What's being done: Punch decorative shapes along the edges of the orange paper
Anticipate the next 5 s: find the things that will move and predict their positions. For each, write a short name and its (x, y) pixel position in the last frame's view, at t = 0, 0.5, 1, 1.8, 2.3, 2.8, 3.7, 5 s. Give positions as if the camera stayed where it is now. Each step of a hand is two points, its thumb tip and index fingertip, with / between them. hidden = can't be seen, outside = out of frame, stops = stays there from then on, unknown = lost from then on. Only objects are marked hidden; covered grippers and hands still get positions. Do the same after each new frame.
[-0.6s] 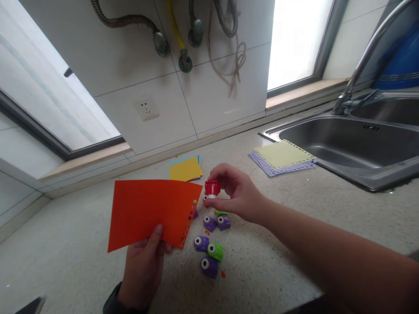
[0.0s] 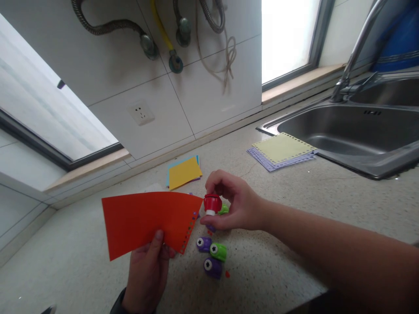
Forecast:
orange paper sheet: (151, 222) (149, 224) (150, 220) (160, 210) stops
red craft punch: (212, 204) (212, 206) (207, 193) (202, 194) (201, 200) stops
left hand: (164, 226)/(160, 221) (165, 226)/(160, 220) (166, 227)/(161, 221) (168, 227)/(167, 222) (169, 226)/(171, 236) (171, 228)/(173, 245) (170, 229)/(172, 241) (170, 231)/(173, 251)
right hand: (202, 227)/(212, 197) (201, 231)/(210, 199) (198, 213)/(201, 193) (196, 195)/(201, 200) (195, 198)/(203, 204) (194, 199)/(201, 205) (194, 200)/(202, 206) (193, 200)/(204, 206)

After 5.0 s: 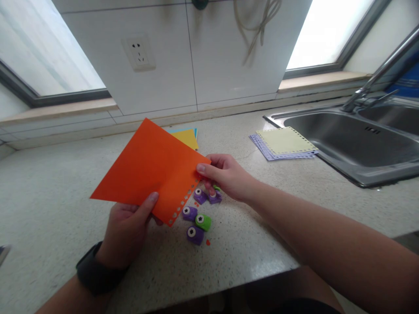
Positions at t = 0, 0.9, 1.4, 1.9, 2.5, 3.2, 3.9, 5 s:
orange paper sheet: (151, 171) (151, 171) (150, 170) (150, 170) (150, 170) (165, 180) (171, 183) (173, 186)
red craft punch: (200, 170) (200, 170) (200, 170) (203, 167) (215, 158) hidden hidden hidden
right hand: (194, 166)/(202, 176) (193, 167)/(201, 175) (193, 167)/(201, 173) (196, 162)/(203, 171) (208, 145)/(213, 160) (210, 159)/(215, 166) (210, 170)/(217, 175) (200, 170)/(206, 177)

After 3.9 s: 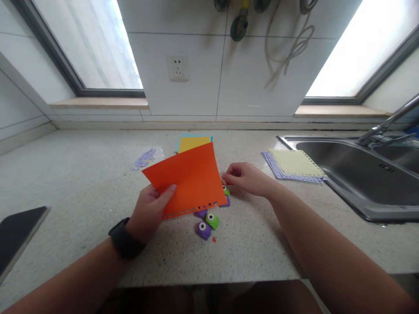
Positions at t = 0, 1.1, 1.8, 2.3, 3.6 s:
orange paper sheet: (190, 181) (192, 183) (190, 182) (184, 176) (171, 168)
left hand: (178, 184)/(178, 178) (181, 186)/(183, 180) (180, 191)/(187, 182) (179, 186)/(183, 180) (171, 178)/(173, 173)
right hand: (223, 177)/(229, 182) (218, 175)/(221, 182) (219, 173)/(222, 180) (223, 165)/(221, 173) (208, 204)/(214, 195)

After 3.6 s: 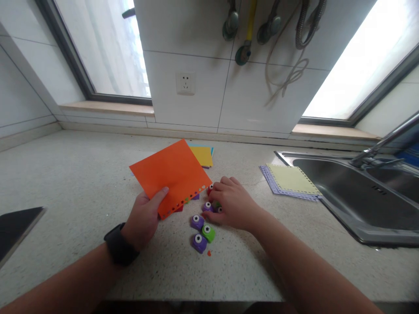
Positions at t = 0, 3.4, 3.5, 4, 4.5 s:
purple craft punch: (208, 208) (222, 183) stops
right hand: (205, 215)/(211, 206) (219, 186)/(214, 180) stops

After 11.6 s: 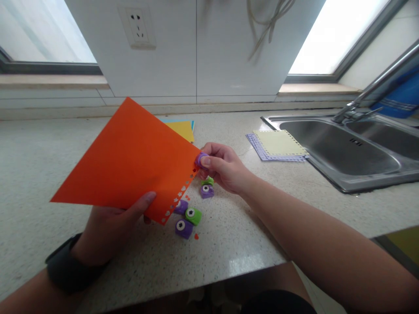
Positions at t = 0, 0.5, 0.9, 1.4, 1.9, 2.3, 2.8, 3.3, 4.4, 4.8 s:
orange paper sheet: (131, 160) (131, 159) (131, 158) (131, 159) (136, 161) (154, 173) (158, 175) (161, 180) (183, 137) (194, 121)
purple craft punch: (202, 160) (201, 160) (202, 160) (204, 159) (209, 147) (206, 167) hidden hidden (202, 172) (202, 172)
left hand: (150, 194)/(144, 208) (153, 193)/(146, 210) (153, 194)/(145, 212) (153, 193)/(144, 215) (145, 185)/(142, 189) (147, 184)/(147, 176) (150, 187)/(152, 177) (152, 190)/(156, 179) (166, 165)/(164, 185) (165, 140)/(176, 160)
right hand: (198, 160)/(204, 161) (197, 160)/(204, 162) (198, 161)/(205, 161) (200, 159)/(206, 159) (209, 143)/(207, 149) (198, 166)/(203, 170) (199, 169)/(199, 172) (197, 166)/(203, 177) (214, 142)/(213, 154) (222, 132)/(221, 143)

